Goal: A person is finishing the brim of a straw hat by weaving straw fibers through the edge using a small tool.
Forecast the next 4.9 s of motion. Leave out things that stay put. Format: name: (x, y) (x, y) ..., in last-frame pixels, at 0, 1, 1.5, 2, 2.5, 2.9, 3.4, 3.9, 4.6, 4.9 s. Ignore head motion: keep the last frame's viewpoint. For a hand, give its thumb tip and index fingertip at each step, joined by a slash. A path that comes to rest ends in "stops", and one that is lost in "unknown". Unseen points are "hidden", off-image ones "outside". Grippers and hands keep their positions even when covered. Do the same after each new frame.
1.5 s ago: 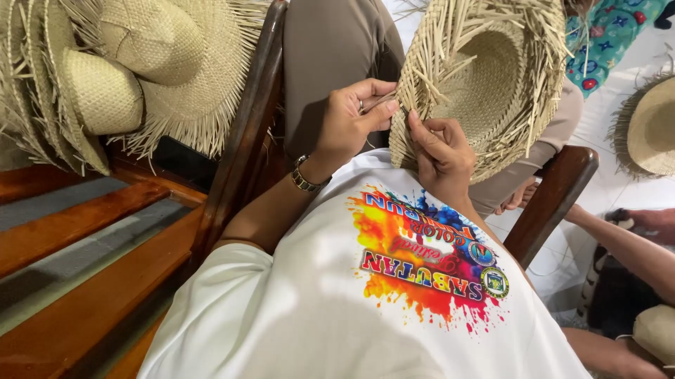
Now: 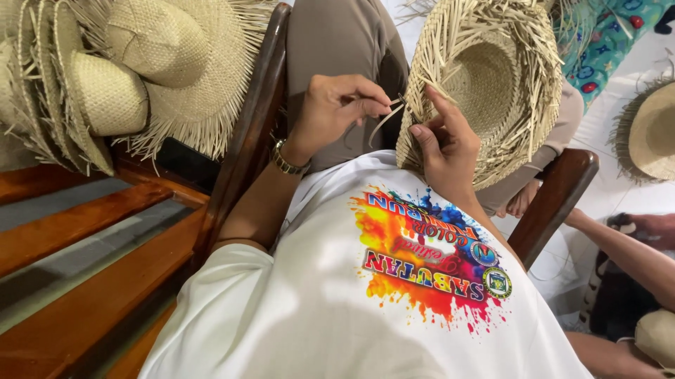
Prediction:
small thin metal weaving tool: hidden hidden (434, 141) (401, 125) (407, 131) (435, 167) (442, 171) (478, 139) (446, 125) (448, 136)
left hand: (389, 107)/(389, 102) (406, 98)/(399, 98) (389, 95)/(381, 97) (389, 119)/(385, 113) (387, 113)/(392, 112) (377, 102)/(384, 102) (381, 101)/(385, 97) (388, 106)/(389, 101) stops
right hand: (414, 121)/(432, 90) (411, 127)/(428, 92) (414, 134)/(424, 132) (405, 135)/(408, 130) (415, 139)/(416, 135) (417, 157)/(417, 152) (425, 163)/(428, 157) (460, 117)/(454, 117) (417, 124)/(421, 126) (413, 120)/(419, 127)

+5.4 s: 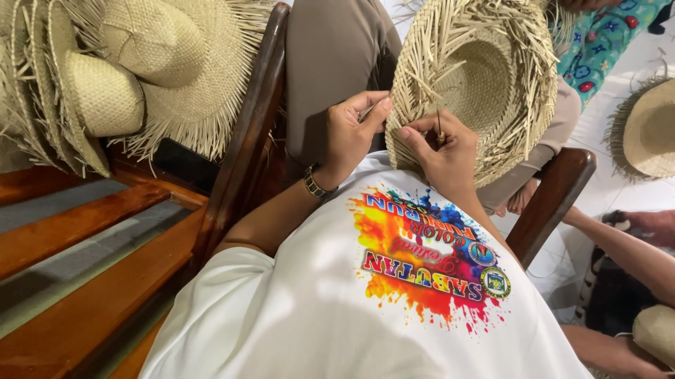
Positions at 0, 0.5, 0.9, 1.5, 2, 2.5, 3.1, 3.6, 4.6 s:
small thin metal weaving tool: (439, 126) (444, 120) (461, 115) (436, 135) (434, 133) (434, 133) (427, 129) (410, 111) (410, 109)
right hand: (400, 129)/(408, 130) (410, 122)/(414, 128) (442, 116)/(442, 95) (435, 140)/(419, 125) (434, 138)/(418, 122) (428, 133)/(417, 119) (426, 129)/(414, 114) (420, 126)/(411, 112) (429, 133)/(414, 109)

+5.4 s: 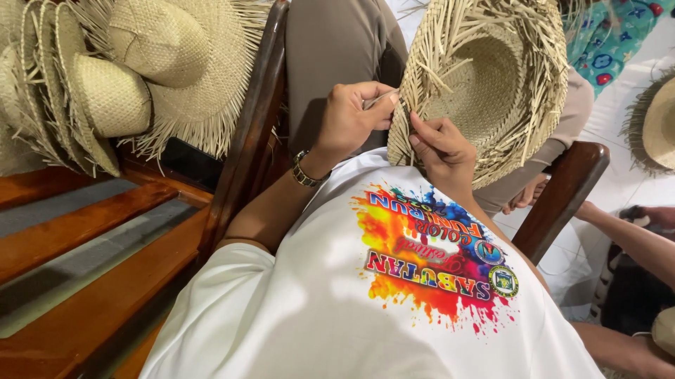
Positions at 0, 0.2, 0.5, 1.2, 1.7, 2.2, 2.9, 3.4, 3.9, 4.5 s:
straw hat with woven brim edge: (481, 82) (483, 83) (487, 79) (480, 86) (482, 84) (500, 83) (517, 76) (509, 79) (503, 81) (509, 79)
small thin metal weaving tool: (407, 109) (408, 107) (410, 104) (400, 111) (394, 115) (413, 115) (442, 120) (438, 120) (440, 118) (442, 123)
left hand: (393, 99)/(401, 98) (392, 97)/(401, 94) (397, 101)/(406, 97) (384, 102)/(386, 103) (374, 100)/(380, 108) (399, 112)/(399, 112) (413, 96)/(419, 97) (407, 120)/(409, 123) (397, 90)/(399, 83) (406, 84)/(406, 77)
right hand: (410, 136)/(415, 116) (416, 130)/(414, 112) (421, 125)/(418, 110) (406, 129)/(410, 113) (407, 132)/(406, 123) (411, 132)/(417, 111) (420, 122)/(426, 107) (419, 119)/(425, 105) (420, 116)/(427, 105) (420, 123)/(425, 109)

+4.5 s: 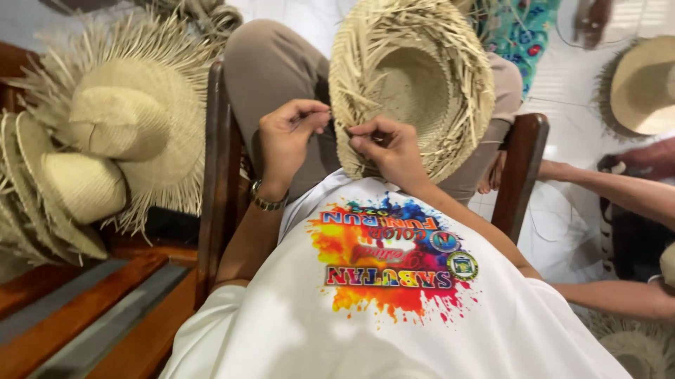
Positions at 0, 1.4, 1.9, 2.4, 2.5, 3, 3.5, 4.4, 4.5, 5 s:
straw hat with woven brim edge: (412, 86) (406, 91) (410, 88) (404, 92) (402, 95) stops
small thin metal weaving tool: (371, 137) (351, 138) (365, 141) (364, 142) (361, 142) (355, 145) (352, 150) (347, 146) (349, 148) (391, 169)
left hand: (327, 112)/(325, 107) (322, 118)/(320, 121) (321, 119)/(320, 126) (300, 131)/(313, 157) (327, 143)/(327, 143) (327, 132)/(333, 134) (328, 132)/(333, 132) (325, 131)/(336, 143) (326, 131)/(335, 142) (322, 130)/(330, 138)
right hand: (351, 141)/(352, 129) (344, 152)/(345, 135) (348, 147)/(350, 135) (348, 141)/(350, 134) (344, 141)/(347, 134) (345, 146)/(345, 141) (348, 154)/(351, 149) (356, 153)/(358, 149) (356, 157)/(358, 152) (371, 169)/(378, 166)

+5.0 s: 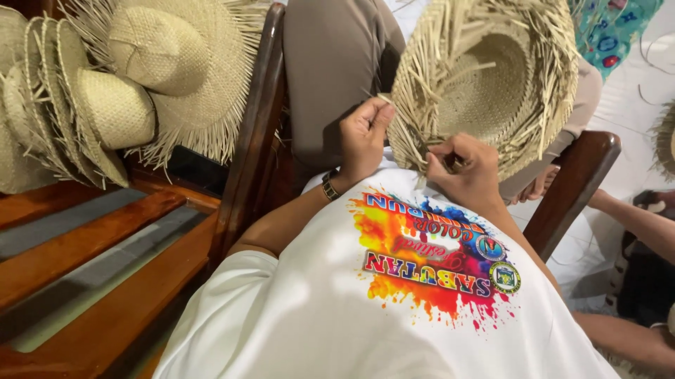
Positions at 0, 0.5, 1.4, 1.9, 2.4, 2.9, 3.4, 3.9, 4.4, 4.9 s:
straw hat with woven brim edge: (484, 82) (482, 83) (481, 83) (483, 85) (486, 83) (480, 88) (482, 84) (478, 82) (559, 22) (550, 117)
small thin metal weaving tool: (447, 160) (457, 166) (451, 155) (449, 134) (448, 108) (511, 77) (456, 105) (488, 125) (523, 147) (668, 118)
left hand: (387, 102)/(394, 112) (383, 103)/(391, 98) (373, 91)/(387, 97) (387, 97)/(394, 93) (383, 83)/(389, 99) (397, 90)/(401, 97) (404, 81)/(404, 54) (419, 72)/(417, 55) (461, 120)/(511, 118) (645, 117)/outside
right hand: (426, 155)/(434, 154) (435, 162)/(438, 159) (430, 148)/(435, 139) (425, 136)/(412, 126) (456, 121)/(435, 131) (471, 74)/(467, 81) (424, 113)/(424, 113) (406, 101)/(428, 87) (575, 76)/(549, 103) (610, 146)/(590, 102)

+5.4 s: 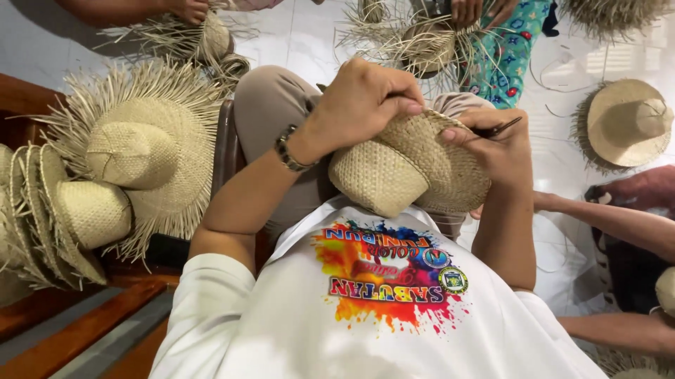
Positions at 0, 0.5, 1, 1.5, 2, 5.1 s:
straw hat with woven brim edge: (417, 158) (419, 165) (433, 145) (422, 121) (413, 102) (421, 18)
small thin metal weaving tool: (500, 127) (486, 143) (583, 131) (569, 119) (540, 83) hidden
left hand: (422, 106)/(420, 110) (441, 126)/(426, 129) (393, 81)/(404, 71) (350, 83)/(356, 82) (322, 73)/(328, 72) outside
right hand: (439, 136)/(446, 130) (440, 133)/(438, 140) (520, 133)/(522, 127) (524, 105)/(524, 120) (503, 74)/(526, 105) (469, 80)/(501, 68)

